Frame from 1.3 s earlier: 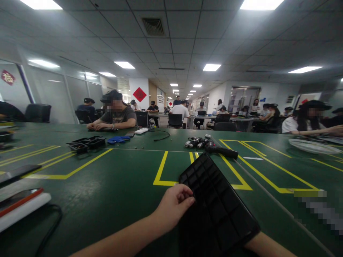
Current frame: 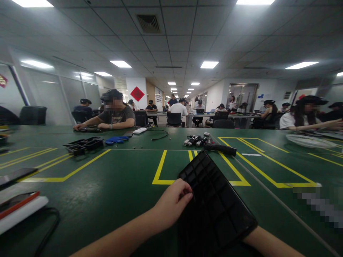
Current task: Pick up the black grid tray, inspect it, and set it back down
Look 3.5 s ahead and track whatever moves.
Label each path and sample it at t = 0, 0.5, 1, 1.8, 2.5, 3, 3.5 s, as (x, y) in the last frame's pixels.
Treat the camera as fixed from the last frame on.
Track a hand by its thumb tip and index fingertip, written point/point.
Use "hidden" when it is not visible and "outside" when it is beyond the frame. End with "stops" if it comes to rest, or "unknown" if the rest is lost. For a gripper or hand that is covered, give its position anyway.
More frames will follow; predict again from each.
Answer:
black grid tray: (212, 200) (212, 202) (189, 173) (103, 167) stops
small black handheld device: hidden hidden (220, 185) (237, 177) stops
left hand: (190, 196)/(192, 195) (192, 195)/(188, 188) (177, 173)/(171, 170) (133, 163)/(141, 155) (149, 173)/(147, 176) unknown

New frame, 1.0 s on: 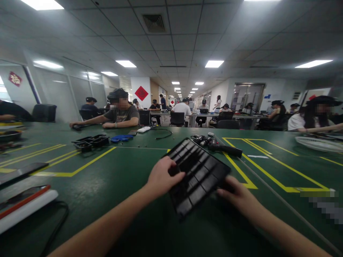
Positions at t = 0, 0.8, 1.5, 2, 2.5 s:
black grid tray: (194, 173) (108, 164) stops
small black handheld device: (225, 186) (243, 179) stops
left hand: (182, 173)/(175, 170) (138, 161)/(146, 153) (153, 172)/(151, 174) unknown
right hand: (220, 187)/(216, 176) (242, 181)/(241, 174) (243, 176)/(246, 168) (241, 177)/(243, 170) (241, 181)/(241, 174)

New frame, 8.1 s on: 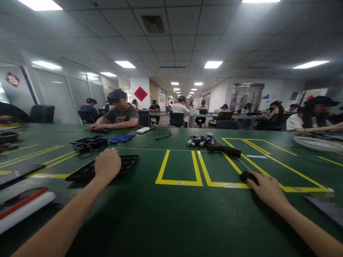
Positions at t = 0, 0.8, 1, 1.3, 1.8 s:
black grid tray: (105, 168) (105, 168) (105, 168) (106, 166) (114, 164)
left hand: (121, 155)/(118, 155) (155, 173)/(154, 174) (134, 152)/(137, 152) (119, 158)/(113, 162) (121, 164)/(111, 171)

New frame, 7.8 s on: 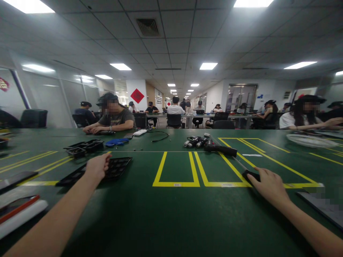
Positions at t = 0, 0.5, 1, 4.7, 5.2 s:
black grid tray: (98, 171) (99, 171) (154, 158) (213, 209) (213, 208)
small black handheld device: (251, 177) (251, 177) (221, 179) hidden hidden
left hand: (113, 154)/(110, 157) (108, 167)/(98, 171) (149, 160)/(144, 164) (187, 205)/(189, 205) (188, 204)/(185, 196)
right hand: (250, 173)/(255, 169) (249, 176)/(254, 171) (222, 185)/(220, 172) unknown

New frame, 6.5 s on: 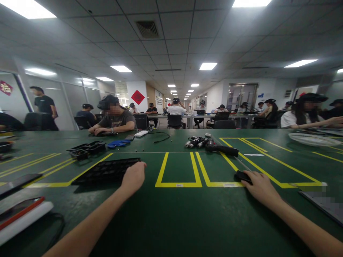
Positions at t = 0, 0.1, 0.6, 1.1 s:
left hand: (142, 167)/(144, 168) (152, 173)/(155, 174) (153, 170)/(148, 175) unknown

